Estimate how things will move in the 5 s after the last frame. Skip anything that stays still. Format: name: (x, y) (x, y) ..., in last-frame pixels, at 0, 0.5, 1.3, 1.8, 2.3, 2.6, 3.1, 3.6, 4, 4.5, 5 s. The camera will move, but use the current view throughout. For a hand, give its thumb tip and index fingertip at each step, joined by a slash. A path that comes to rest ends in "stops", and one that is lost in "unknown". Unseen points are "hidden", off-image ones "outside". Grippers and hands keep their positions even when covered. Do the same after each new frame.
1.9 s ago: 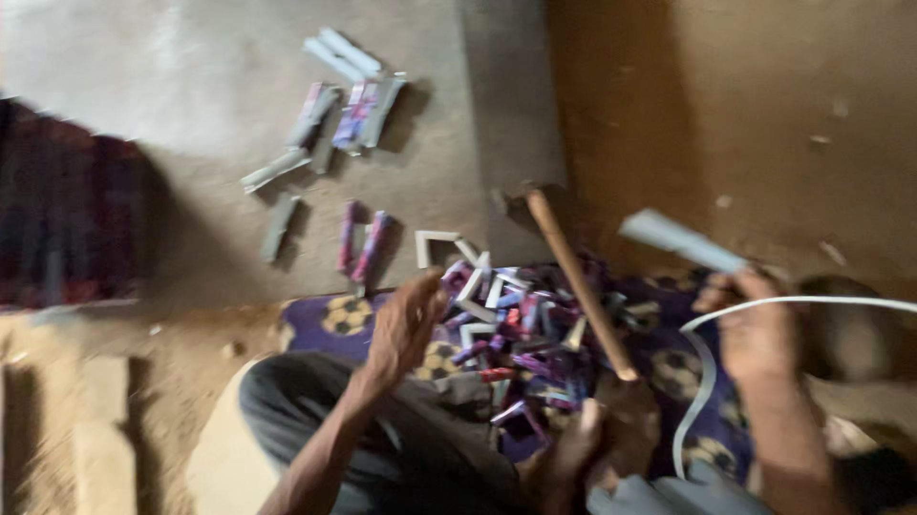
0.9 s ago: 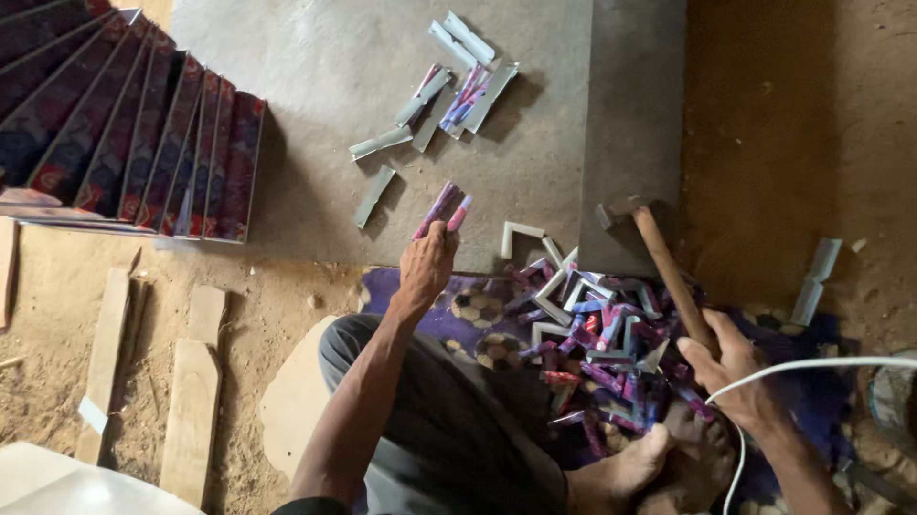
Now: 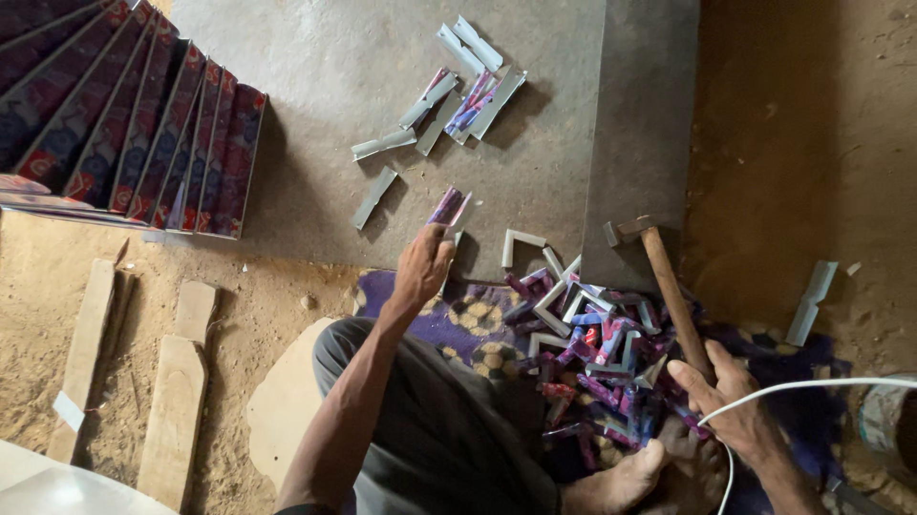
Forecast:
wooden-handled hammer: (679, 305) (711, 307) (662, 276) (688, 272) (682, 263) (709, 250) (657, 269) (686, 278) (612, 268) stops
pink and blue patterned metal strip: (458, 216) (585, 213) (610, 227) (607, 230) (610, 230) (608, 227) (604, 233) (608, 214) (666, 295) (700, 361) (692, 324)
left hand: (453, 237)/(449, 223) (564, 223)/(567, 222) (597, 250)/(598, 245) (597, 257)/(600, 245) (597, 258)/(599, 249) (601, 246)/(598, 266) (608, 246)/(602, 266) (601, 235)/(604, 250) (657, 307)/(640, 286) (674, 356)/(684, 331) (694, 369)/(720, 298)
right hand: (674, 367)/(688, 364) (710, 368)/(731, 348) (708, 355)/(716, 319) (727, 354)/(743, 311) (731, 348)/(750, 312) (759, 350)/(792, 317) (725, 359)/(742, 321) (744, 377)/(761, 336) (742, 351)/(778, 299) (700, 377)/(707, 356) (712, 338)/(698, 314)

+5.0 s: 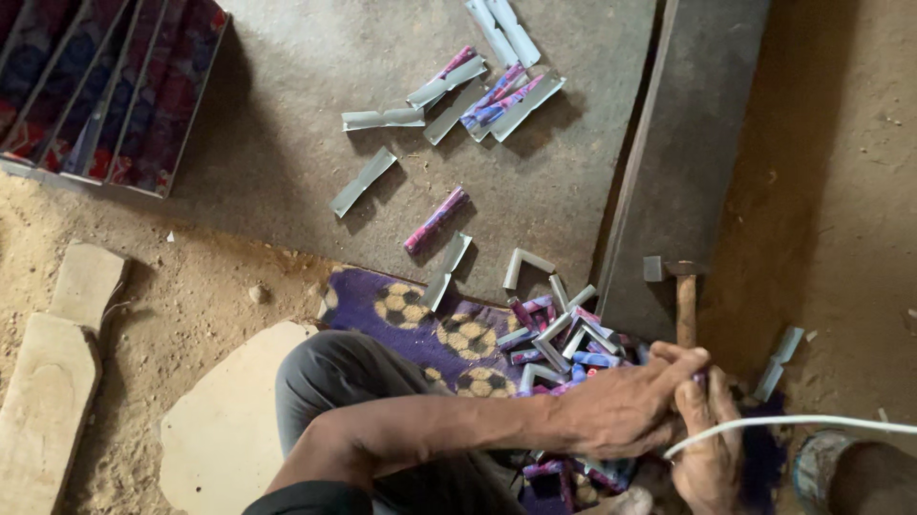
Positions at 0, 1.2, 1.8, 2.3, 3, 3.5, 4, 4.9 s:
wooden-handled hammer: (686, 326) (686, 326) (685, 362) (742, 362) (730, 349) (747, 350) (741, 318) (726, 371)
pink and blue patterned metal strip: (695, 379) (647, 360) (641, 265) (639, 282) (627, 272) (633, 271) (631, 276) (640, 269)
left hand: (668, 411)/(704, 348) (619, 362)/(639, 344) (623, 280)/(628, 257) (623, 291)/(612, 297) (606, 288)/(606, 277) (610, 286)/(609, 278) (612, 291)/(605, 289) (612, 280)/(605, 281)
right hand: (691, 385)/(675, 357) (642, 374)/(664, 347) (662, 397)/(690, 367) (716, 446)/(748, 409) (700, 422)/(724, 387) (718, 415)/(743, 382) (717, 395)/(735, 353) (693, 433)/(717, 400)

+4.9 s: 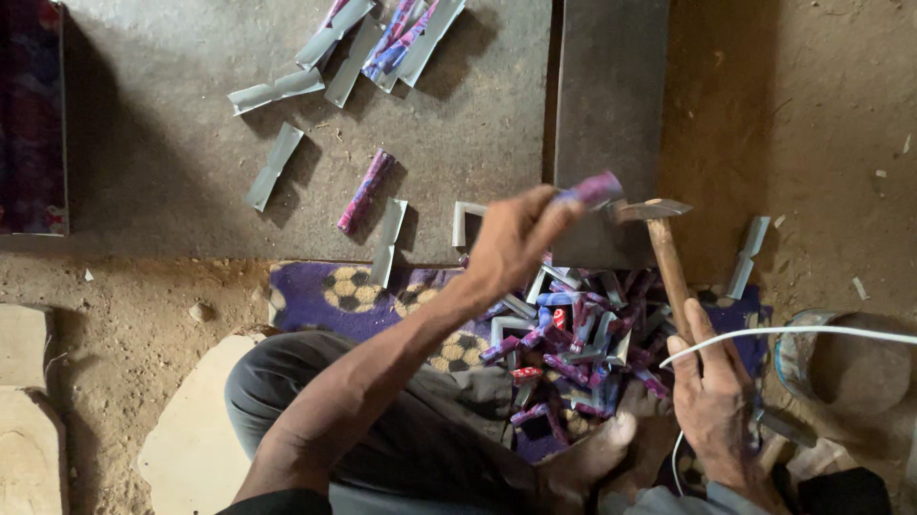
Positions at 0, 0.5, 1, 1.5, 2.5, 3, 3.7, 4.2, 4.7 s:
wooden-handled hammer: (676, 290) (660, 288) (677, 257) (676, 240) (640, 271) (653, 274) (645, 259) (685, 253) (641, 267)
pink and blue patterned metal strip: (592, 192) (571, 189) (574, 190) (574, 189) hidden hidden hidden hidden hidden
purple and pink patterned metal strip: (364, 190) (364, 190) (364, 190) (364, 190) (363, 163) (542, 214) (556, 223) stops
left hand: (565, 211)/(561, 213) (563, 198)/(529, 225) (557, 196)/(526, 225) (556, 196)/(530, 222) (368, 174)/(350, 172) (520, 219)/(512, 219) (541, 226)/(527, 227) (530, 212)/(525, 242) (536, 209)/(531, 240)
right hand: (674, 342)/(693, 306) (676, 347)/(687, 320) (675, 312)/(695, 284) (678, 290)/(697, 262) (644, 325)/(664, 283) (656, 323)/(678, 292) (660, 310)/(675, 274) (686, 308)/(701, 271) (653, 317)/(667, 285)

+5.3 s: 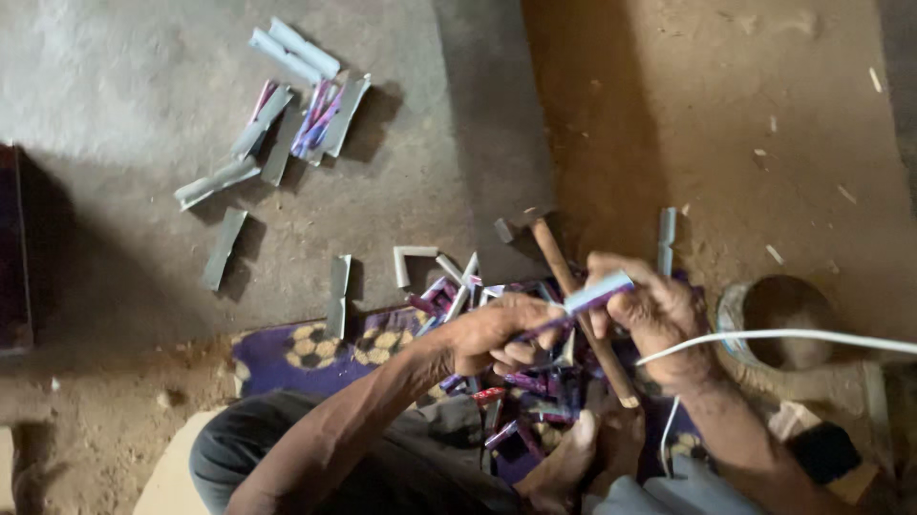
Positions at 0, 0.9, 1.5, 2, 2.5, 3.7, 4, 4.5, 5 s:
wooden-handled hammer: (576, 298) (576, 298) (576, 298) (576, 298) (598, 272) (626, 253) (669, 233) (609, 277) (579, 237)
purple and pink patterned metal strip: (576, 309) (570, 320) (575, 311) (563, 279) (497, 212) (507, 211) (508, 217) (507, 216) (511, 223)
left hand: (555, 306)/(541, 340) (546, 329)/(545, 304) (582, 343)/(573, 275) (561, 292)/(578, 290) (485, 222)/(494, 249) (499, 233)/(505, 231) (498, 237)/(498, 229) (505, 235)/(503, 235) (508, 238)/(501, 247)
right hand: (623, 305)/(598, 268) (568, 330)/(573, 309) (572, 315)/(568, 290) (585, 319)/(595, 261) (621, 321)/(630, 285) (649, 308)/(657, 270) (665, 312)/(664, 305) (627, 328)/(632, 291) (616, 294)/(610, 253)

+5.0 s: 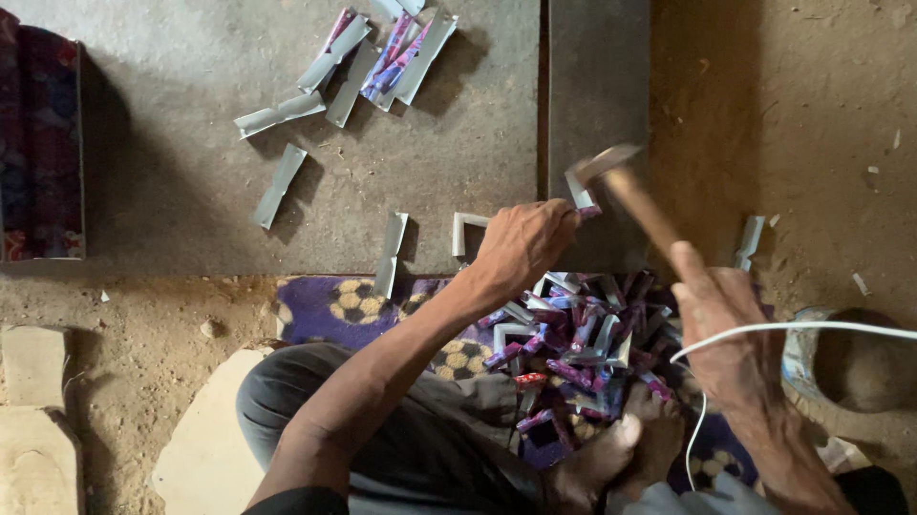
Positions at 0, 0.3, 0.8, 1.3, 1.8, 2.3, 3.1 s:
wooden-handled hammer: (659, 232) (662, 238) (676, 285) (696, 288) (671, 256) (675, 226) (671, 266)
purple and pink patterned metal strip: (586, 205) (584, 205) (589, 205) (571, 189) (573, 191) (572, 193) hidden
left hand: (572, 219)/(560, 227) (573, 218)/(559, 224) (574, 232)/(564, 219) (559, 189)/(531, 221) (561, 194)/(534, 221) (553, 196)/(531, 220) (548, 200)/(527, 208)
right hand: (678, 296)/(683, 253) (687, 306)/(691, 263) (674, 338)/(691, 299) (695, 342)/(716, 317) (681, 318)/(693, 278) (687, 284)/(701, 251) (675, 316)/(687, 274)

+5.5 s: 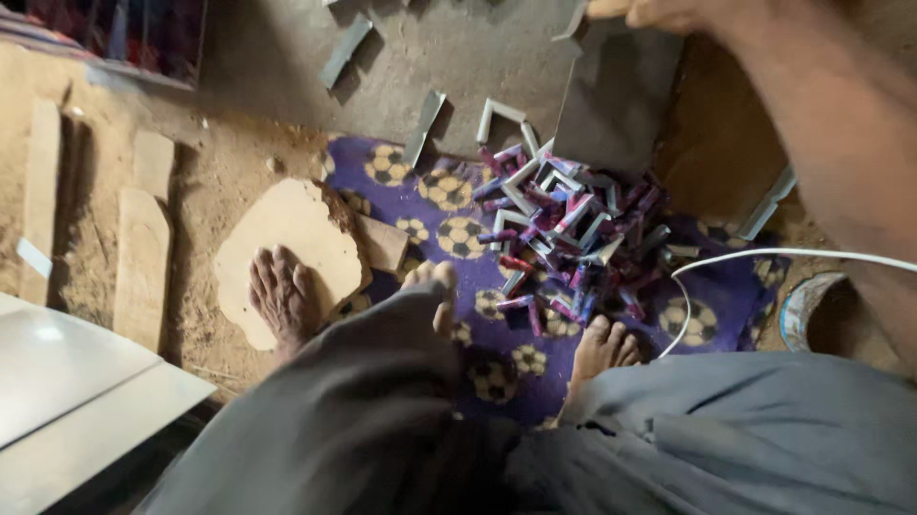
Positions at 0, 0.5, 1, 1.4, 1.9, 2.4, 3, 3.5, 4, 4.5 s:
wooden-handled hammer: (609, 9) outside (768, 49) (781, 72) (721, 152) (716, 156) (730, 145) (719, 148) (707, 172) (633, 170)
gray metal strip with patterned back: (423, 129) (423, 129) (426, 122) (515, 93) (584, 122) (588, 125) (588, 125) (589, 124) (575, 113) (593, 199)
left hand: (317, 306)/(295, 285) (299, 279)/(280, 267) (423, 152)/(410, 146) (509, 125)/(509, 112) (588, 144)/(572, 154) (596, 144)/(583, 150) (592, 147)/(577, 155) (593, 142)/(584, 170) (581, 132)/(581, 157) (533, 232)/(557, 202)
right hand: (629, 36)/(661, 30) (708, 21)/outside (769, 113)/(798, 57) (773, 160)/(788, 169) (728, 224)/(735, 232) (725, 228)/(750, 210) (736, 216)/(739, 233) (736, 222)/(729, 235) (717, 232)/(702, 250) (595, 248)/(586, 220)

